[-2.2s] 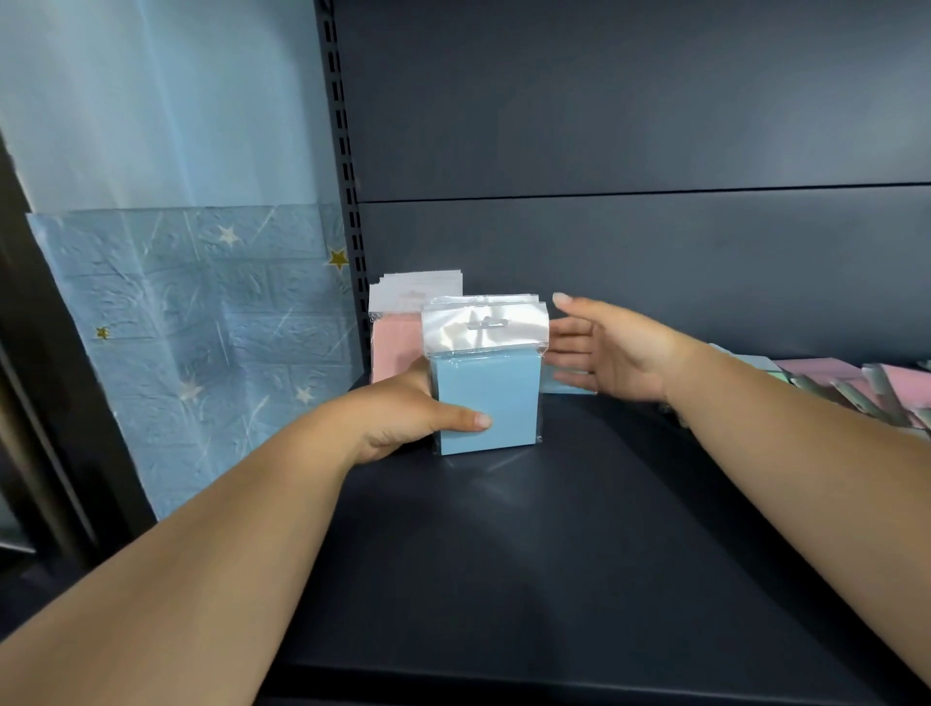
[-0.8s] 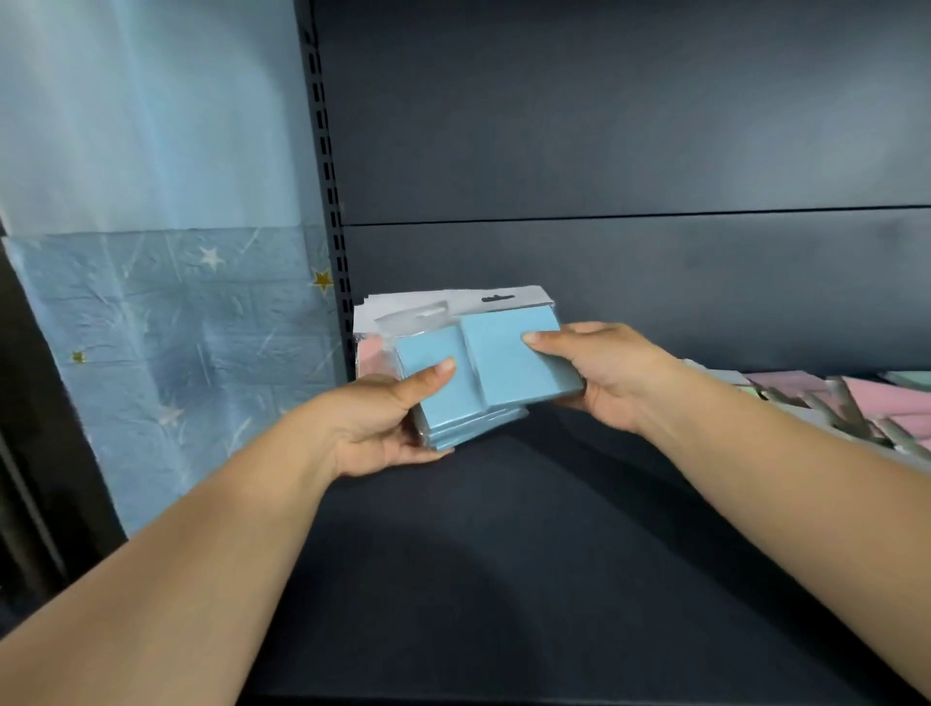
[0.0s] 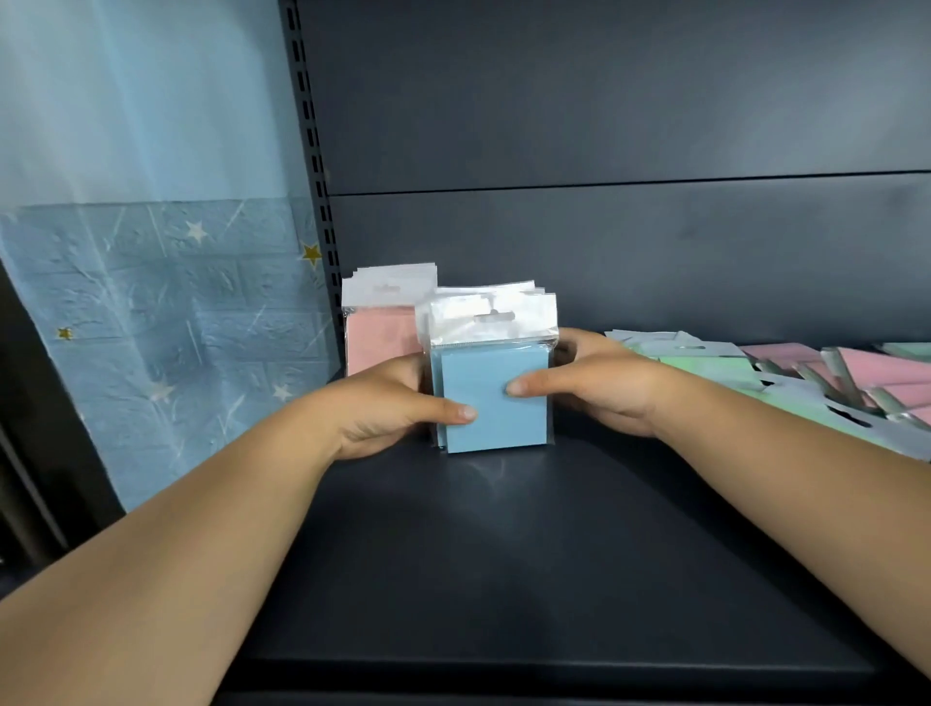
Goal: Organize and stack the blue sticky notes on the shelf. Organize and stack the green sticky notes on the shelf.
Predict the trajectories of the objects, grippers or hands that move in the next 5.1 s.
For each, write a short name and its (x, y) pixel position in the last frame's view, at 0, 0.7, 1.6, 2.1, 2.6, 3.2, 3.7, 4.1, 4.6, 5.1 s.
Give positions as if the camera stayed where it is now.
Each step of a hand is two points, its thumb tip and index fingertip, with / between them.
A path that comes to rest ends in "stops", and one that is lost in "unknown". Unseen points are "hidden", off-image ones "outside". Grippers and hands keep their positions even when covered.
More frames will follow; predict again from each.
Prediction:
stack of blue sticky note packs: (489, 371) (500, 364) (509, 332) (506, 331) stops
single blue sticky note pack: (496, 381) (504, 374) (510, 338) (508, 338) stops
left hand: (476, 416)/(501, 363) (501, 395)/(495, 355) (505, 340)/(515, 330) (506, 342)/(492, 336) (501, 338)/(486, 338) (643, 383)/(632, 397) (635, 327)/(607, 351) (645, 328)/(633, 352) (647, 336)/(619, 359) (664, 328)/(623, 349)
right hand: (503, 393)/(489, 348) (519, 382)/(498, 359) (519, 336)/(512, 341) (515, 339)/(511, 333) (513, 337)/(512, 332) (733, 367)/(734, 352) (697, 334)/(694, 308) (668, 360)/(658, 351) (740, 384)/(703, 359) (705, 313)/(716, 326)

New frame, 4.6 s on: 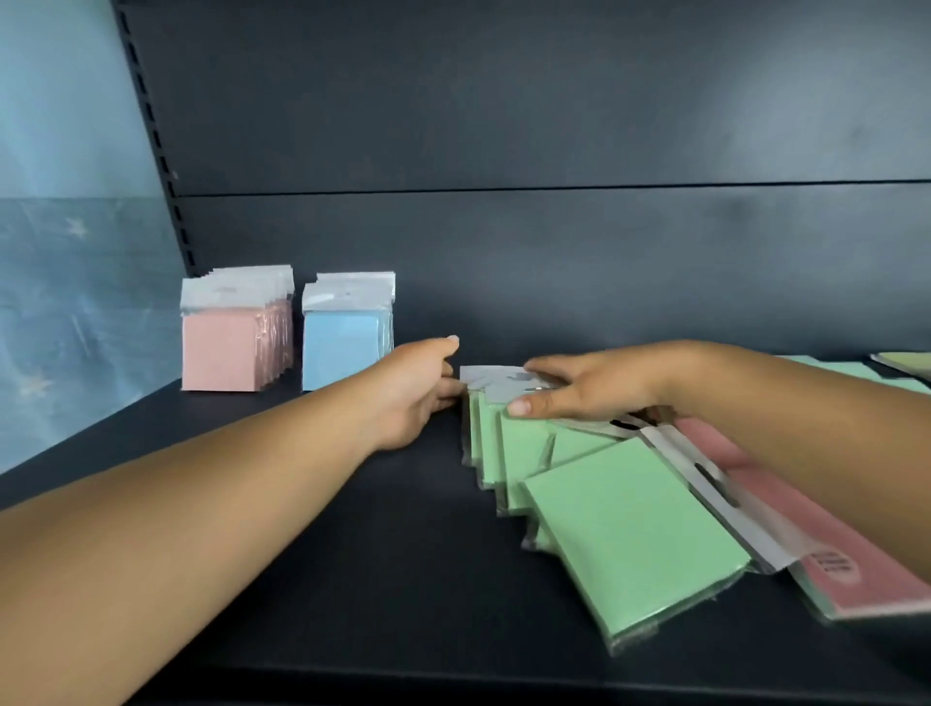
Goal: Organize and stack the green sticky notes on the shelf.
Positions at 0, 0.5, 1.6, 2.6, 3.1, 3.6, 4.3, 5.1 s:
bunch of green sticky note packs: (647, 531) (647, 531) (463, 399) (443, 355) (437, 366) (453, 327) (484, 303) (486, 328)
single green sticky note pack: (535, 454) (535, 454) hidden (570, 448) (604, 354) (486, 306) (491, 308) (487, 332)
left hand: (458, 343)/(453, 365) (469, 335)/(456, 355) (490, 383)/(474, 367) (429, 337)/(420, 321) (425, 339)/(402, 339) (466, 304)/(454, 288) (478, 309)/(452, 289) (473, 341)/(457, 314)
right hand: (499, 393)/(516, 367) (518, 321)/(548, 334) (578, 486)/(676, 492) (540, 398)/(604, 344) (610, 338)/(616, 307) (486, 288)/(487, 276) (493, 298)/(498, 281) (489, 340)/(494, 327)

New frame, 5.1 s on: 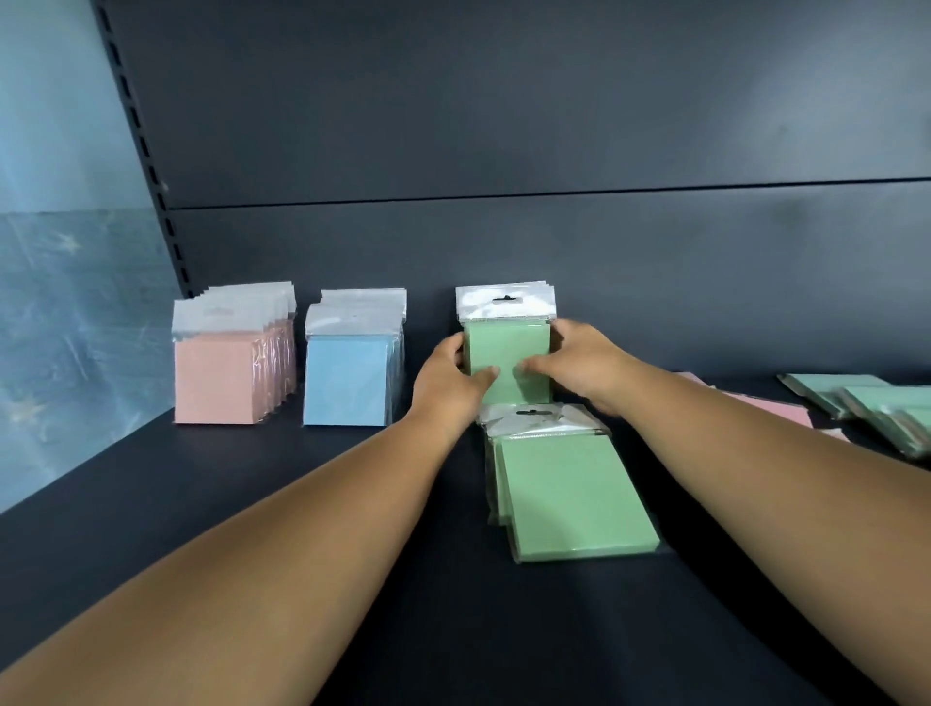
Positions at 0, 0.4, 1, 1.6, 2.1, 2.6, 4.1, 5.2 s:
small stack of green sticky note packs: (569, 486) (569, 486) (569, 486) (569, 486) (569, 486) (563, 470) (550, 387) (511, 346)
left hand: (494, 364)/(475, 333) (491, 368)/(485, 346) (486, 359)/(484, 339) (486, 355)/(484, 341) (513, 371)/(479, 391) (515, 408)/(501, 418) (515, 406)/(533, 375) (488, 360)/(489, 345)
right hand: (511, 363)/(516, 347) (525, 369)/(534, 375) (526, 358)/(552, 367) (526, 360)/(543, 368) (544, 353)/(614, 395) (544, 458)/(596, 468) (576, 402)/(549, 394) (534, 363)/(525, 358)

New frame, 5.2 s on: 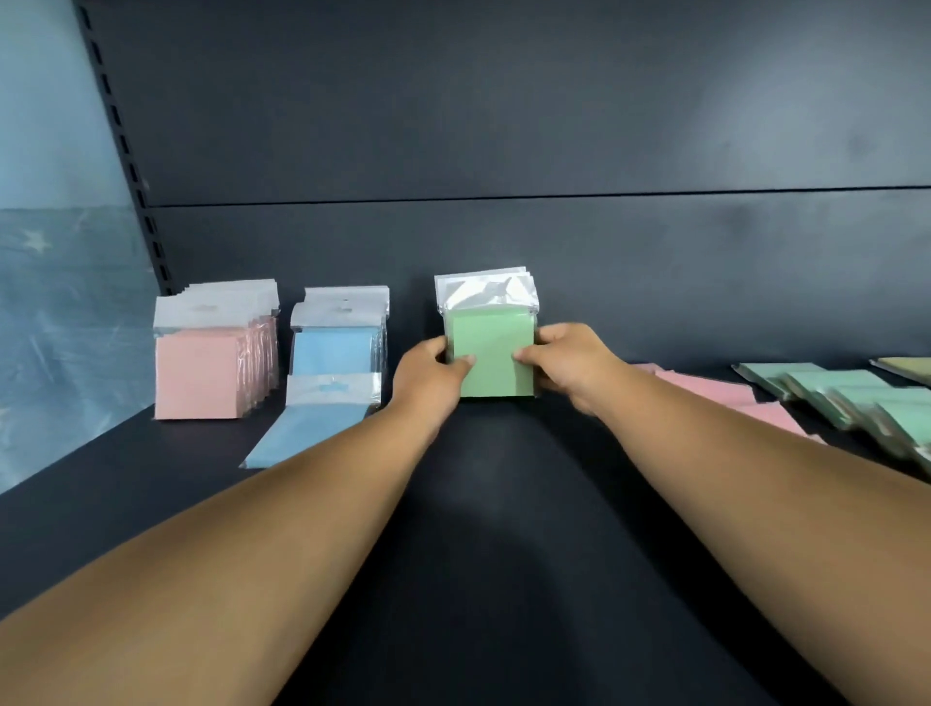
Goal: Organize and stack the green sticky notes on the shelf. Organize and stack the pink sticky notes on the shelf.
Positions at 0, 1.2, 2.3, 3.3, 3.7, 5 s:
single blue sticky note pack: (313, 425) (330, 420) (337, 363) (341, 365) (331, 365) (329, 365)
left hand: (469, 353)/(469, 339) (313, 391)/(280, 383) (292, 372)/(277, 383) (296, 339)/(284, 352) (282, 320)/(277, 324) (775, 465)/(689, 461)
right hand: (512, 354)/(503, 350) (424, 344)/(444, 389) (352, 373)/(356, 363) (348, 406)/(369, 406) (357, 370)/(383, 370) (769, 413)/(761, 392)

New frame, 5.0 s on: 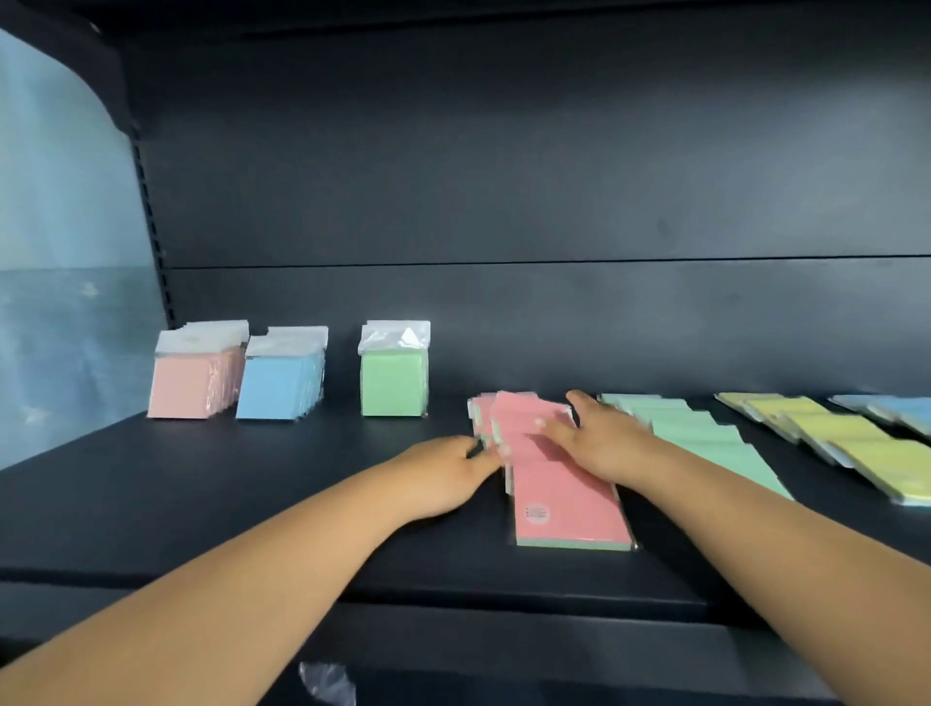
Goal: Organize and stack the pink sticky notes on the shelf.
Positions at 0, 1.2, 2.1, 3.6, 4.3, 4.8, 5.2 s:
bunch of bright pink sticky note pads: (487, 406) (500, 420) (482, 370) (453, 383) (434, 406) (425, 403) (425, 404)
left hand: (511, 444)/(491, 450) (495, 369)/(499, 376) (467, 339)/(475, 349) (449, 352)/(454, 354) (435, 392)/(439, 380) (428, 388)/(430, 377) (429, 387)/(432, 376)
right hand: (533, 414)/(558, 405) (507, 379)/(513, 388) (501, 347)/(504, 354) (462, 347)/(461, 343) (514, 445)/(498, 441) (526, 449)/(506, 442) (527, 443)/(517, 438)

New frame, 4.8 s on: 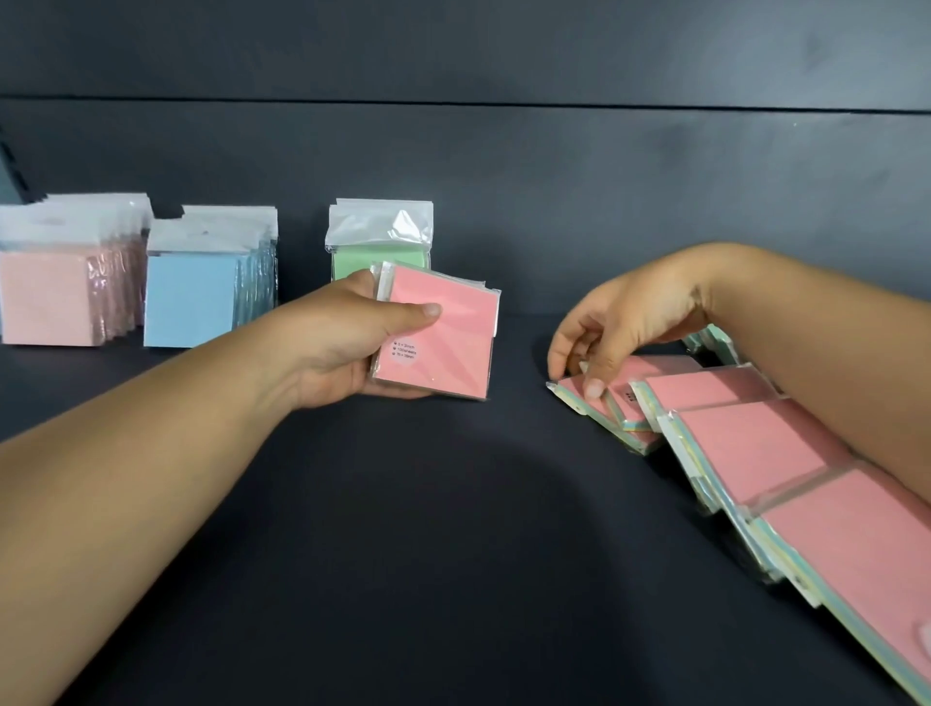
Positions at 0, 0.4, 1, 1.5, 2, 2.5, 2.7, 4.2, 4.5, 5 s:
bunch of bright pink sticky note pads: (438, 332) (441, 334) (471, 295) (461, 286) (480, 323) (555, 285) (578, 275) (621, 273) stops
bright pink sticky note pad: (596, 403) (604, 394) (548, 311) (487, 279) (472, 334) (546, 295) (568, 285) (618, 278) stops
bright pink sticky note pad: (643, 376) (643, 376) (643, 376) (643, 376) (643, 376) (643, 376) (643, 376) (643, 376) (643, 376) (605, 377)
left hand: (444, 309)/(443, 290) (446, 307)/(447, 288) (483, 261)/(485, 258) (456, 300)/(446, 247) (456, 352)/(480, 307) (521, 313)/(506, 298) (541, 300)/(532, 290) (568, 350)/(567, 367) (609, 402)/(564, 364) (595, 401)/(575, 360)
right hand: (590, 400)/(558, 389) (600, 395)/(581, 385) (498, 276)/(506, 251) (490, 307)/(476, 274) (495, 334)/(477, 291) (560, 301)/(550, 288) (572, 291)/(580, 292) (586, 379)/(605, 391) (604, 344)/(639, 378) (611, 328)/(614, 319)

